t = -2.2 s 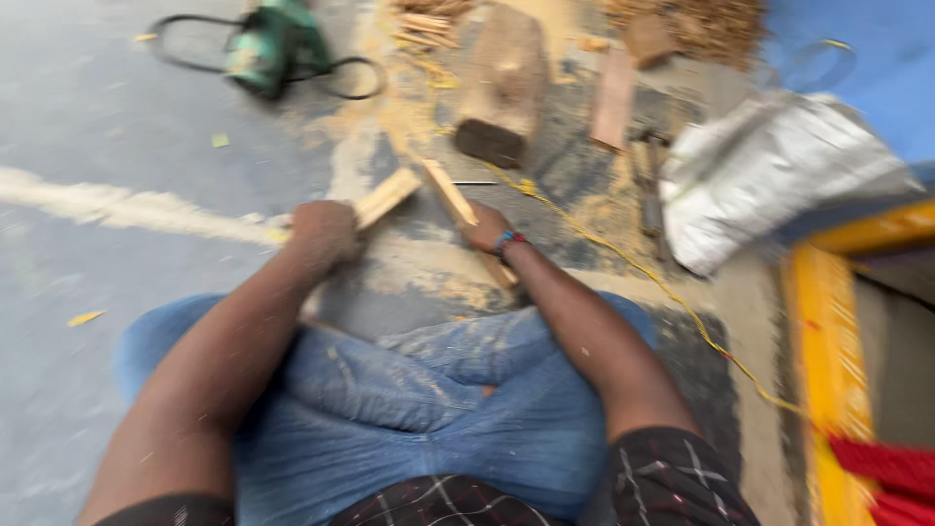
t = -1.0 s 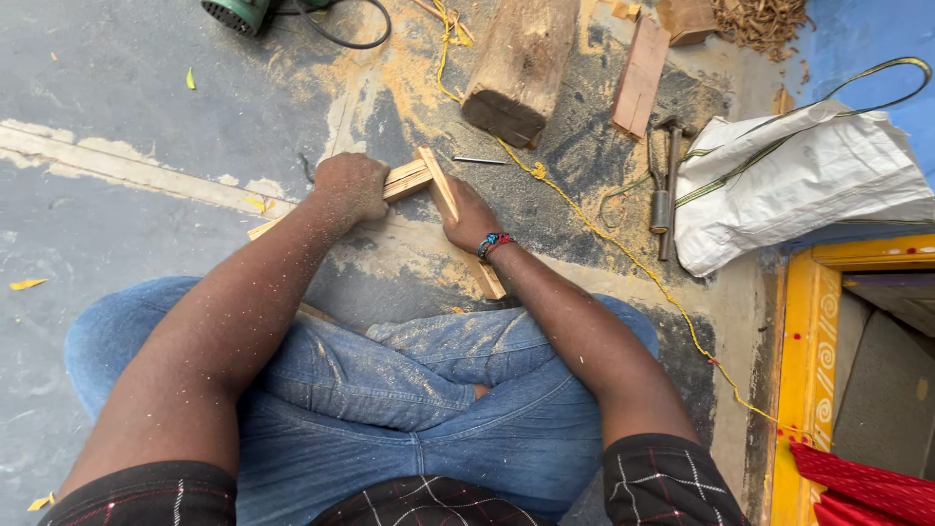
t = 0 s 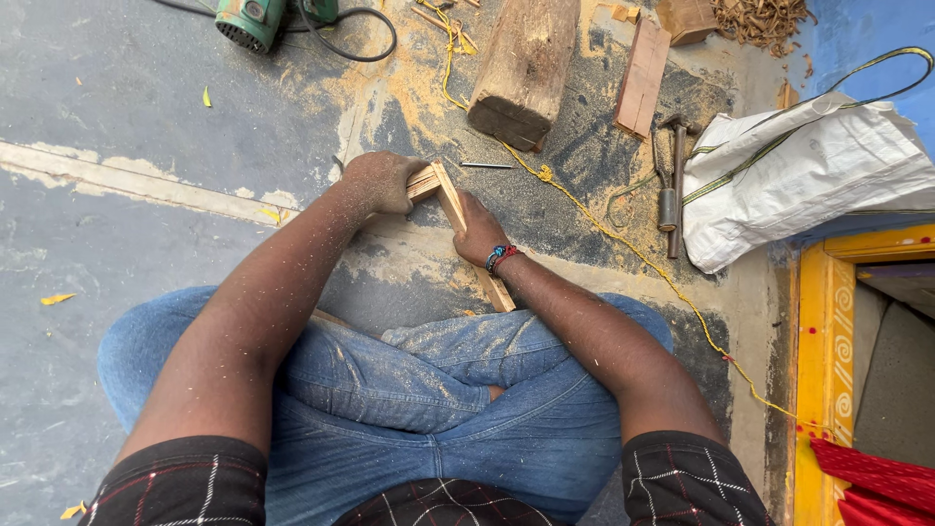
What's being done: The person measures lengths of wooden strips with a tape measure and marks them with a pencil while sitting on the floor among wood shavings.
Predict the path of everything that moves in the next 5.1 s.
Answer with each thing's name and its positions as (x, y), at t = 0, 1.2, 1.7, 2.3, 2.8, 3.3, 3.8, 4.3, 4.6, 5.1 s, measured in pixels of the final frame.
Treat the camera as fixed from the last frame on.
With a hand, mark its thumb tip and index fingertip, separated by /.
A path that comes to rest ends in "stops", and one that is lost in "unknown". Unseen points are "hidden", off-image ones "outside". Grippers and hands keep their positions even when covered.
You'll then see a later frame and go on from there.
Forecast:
left hand: (398, 210)/(424, 165) (403, 207)/(425, 164) (405, 208)/(425, 173) (402, 207)/(422, 173) (404, 208)/(421, 178) (405, 213)/(416, 184) (403, 215)/(416, 179) (410, 217)/(415, 133) (413, 212)/(432, 118) (428, 196)/(425, 161)
right hand: (461, 233)/(457, 187) (461, 233)/(460, 193) (460, 237)/(459, 191) (461, 238)/(459, 191) (462, 238)/(461, 195) (459, 227)/(458, 182) (453, 228)/(453, 183) (435, 225)/(455, 175) (454, 171)/(456, 150) (436, 189)/(446, 181)

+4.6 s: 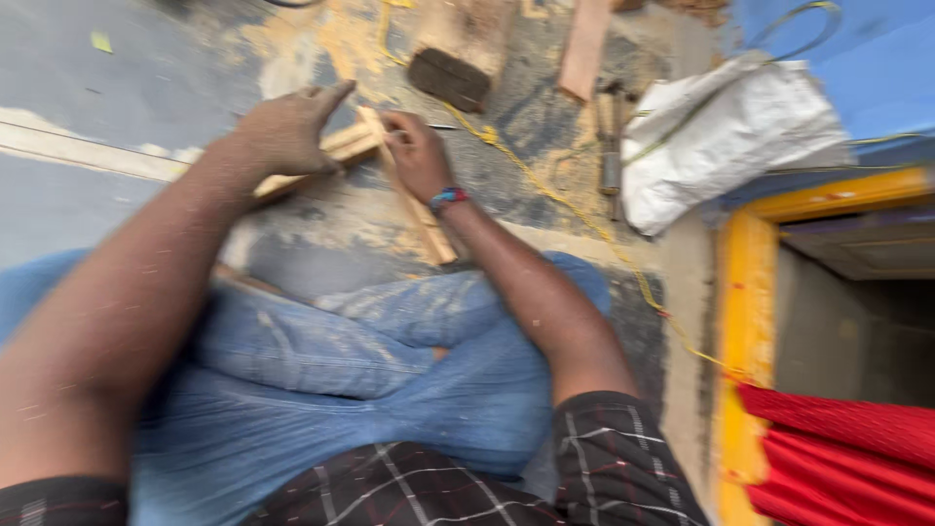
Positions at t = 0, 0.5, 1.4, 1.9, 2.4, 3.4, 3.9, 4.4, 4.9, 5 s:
stacked pair of plywood strips: (289, 172) (289, 172) (289, 172) (272, 181) (297, 187) (302, 204) (302, 214) stops
brown-faced plywood strip: (406, 187) (401, 193) (397, 197) (395, 197) (395, 168) (413, 171) (410, 173) (413, 165) (405, 155) (404, 151)
blue and white tape measure: hidden (318, 151) (245, 113) hidden hidden (288, 210) (286, 183) stops
left hand: (339, 182)/(351, 77) (354, 165)/(349, 126) (274, 103)/(270, 116) (309, 202)/(279, 163) (319, 176)/(280, 162) (334, 194)/(289, 178) (327, 163)/(310, 111) (328, 173)/(311, 126) (328, 165)/(310, 126) (327, 163)/(309, 126)
right hand: (382, 137)/(383, 113) (363, 156)/(374, 148) (375, 203)/(392, 173) (383, 200)/(391, 170) (395, 184)/(394, 149) (410, 176)/(395, 159) (409, 181)/(397, 159) (409, 179)/(396, 145) (405, 161)/(384, 136) (404, 157)/(381, 134)

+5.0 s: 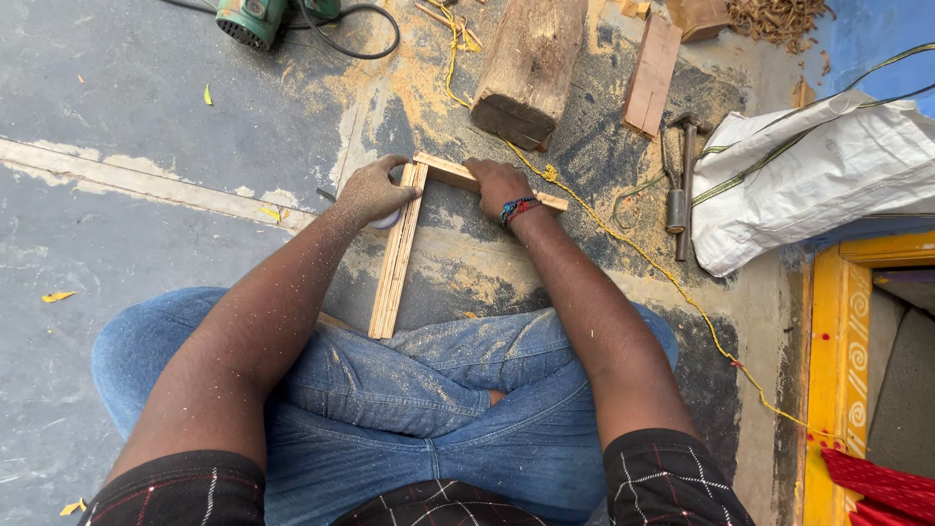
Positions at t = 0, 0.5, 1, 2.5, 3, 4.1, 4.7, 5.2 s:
left hand: (418, 196)/(404, 161) (420, 192)/(405, 158) (421, 192)/(402, 168) (413, 184)/(400, 170) (411, 183)/(396, 171) stops
right hand: (488, 190)/(468, 168) (485, 189)/(464, 169) (487, 188)/(463, 161) (482, 187)/(458, 159) (478, 187)/(457, 161) stops

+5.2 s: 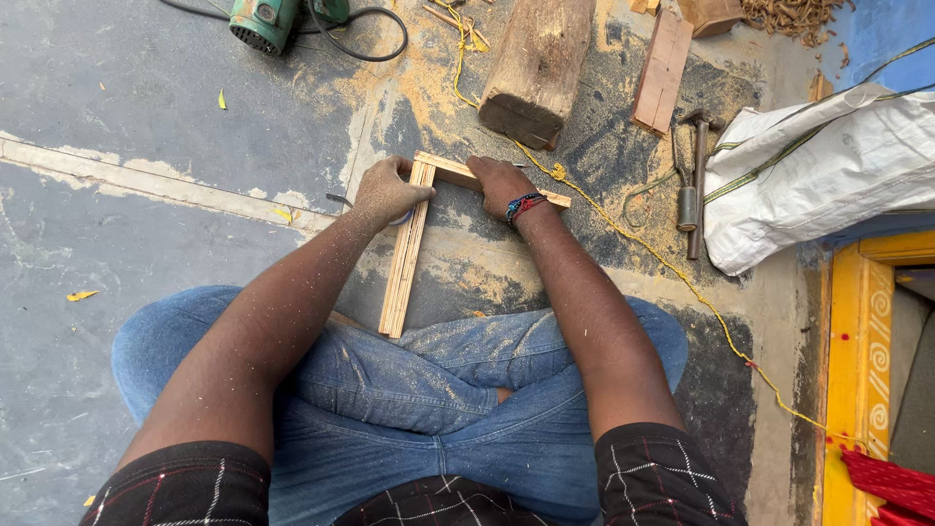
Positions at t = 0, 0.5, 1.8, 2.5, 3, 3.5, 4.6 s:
left hand: (431, 195)/(408, 172) (432, 195)/(409, 171) (433, 198)/(409, 174) (432, 198)/(411, 178) (434, 197)/(409, 160) (426, 185)/(419, 149) (427, 180)/(418, 145)

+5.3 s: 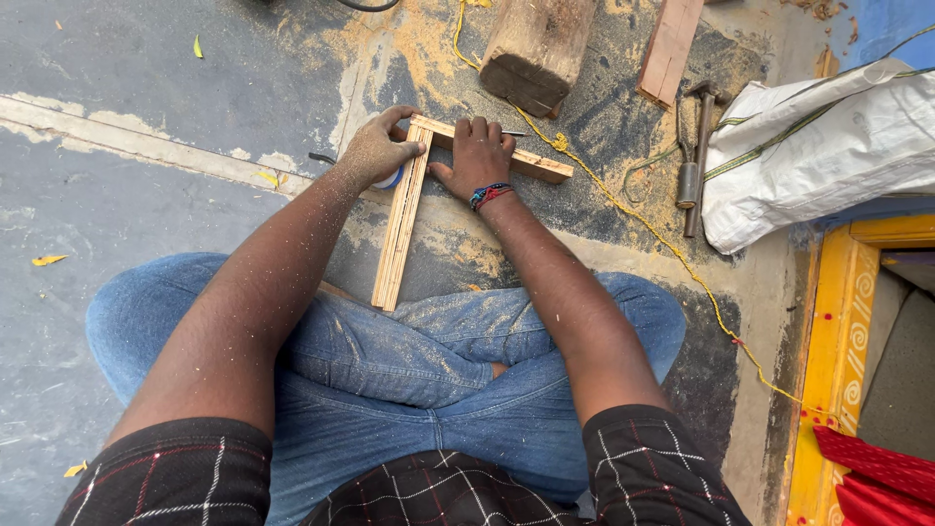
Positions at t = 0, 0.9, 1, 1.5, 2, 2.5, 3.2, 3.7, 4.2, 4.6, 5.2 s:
stacked pair of plywood strips: (402, 218) (389, 257) (389, 257) (389, 257) (389, 257) (389, 257) (389, 257) (388, 253) (394, 237) (395, 236) (402, 221)
brown-faced plywood strip: (491, 148) (503, 174) (507, 188) (528, 265) (528, 265) (528, 265) (528, 265) (497, 180) (491, 171) (490, 149) (482, 156)
blue and white tape measure: (386, 177) (360, 184) (354, 185) (354, 269) (349, 286) (384, 280) (404, 297) hidden hidden hidden hidden
left hand: (421, 148)/(414, 112) (396, 145)/(374, 141) (389, 142)/(362, 136) (406, 232)/(373, 171) (389, 245)/(375, 235) (416, 234)/(411, 256) (452, 264)/(418, 233) (419, 245)/(361, 223) (404, 251)/(374, 232) (409, 246)/(375, 232) (413, 233)/(382, 220)
right hand: (433, 170)/(463, 125) (464, 160)/(491, 106) (470, 169)/(499, 118) (379, 229)/(366, 218) (427, 208)/(435, 195) (764, 314)/(776, 280) (469, 203)/(478, 145) (514, 182)/(524, 152) (509, 173)/(508, 159) (488, 161)/(499, 147) (486, 170)/(491, 152)

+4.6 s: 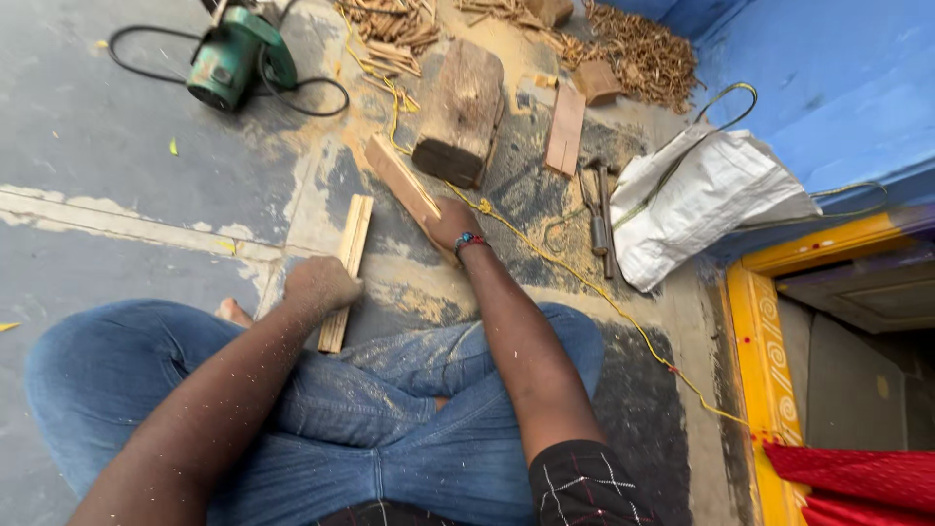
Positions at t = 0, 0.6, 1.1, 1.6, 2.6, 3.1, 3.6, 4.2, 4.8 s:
stacked pair of plywood strips: (346, 273) (351, 261) (353, 259) (354, 256) (352, 256) (332, 246) (322, 239) (336, 240) (304, 259)
brown-faced plywood strip: (416, 199) (409, 203) (415, 195) (424, 193) (426, 196) (422, 199) (398, 226) stops
left hand: (360, 285)/(332, 279) (363, 273)/(337, 269) (378, 271)/(343, 264) (375, 259)/(341, 263) (377, 266)/(339, 267) (348, 258)/(319, 259) (355, 244)/(296, 218) (344, 286)/(362, 264) (342, 250)/(335, 243)
right hand: (424, 219)/(433, 209) (422, 224)/(425, 212) (441, 219)/(442, 206) (452, 218)/(454, 202) (455, 221)/(456, 206) (453, 223)/(454, 211) (428, 246)/(425, 233) stops

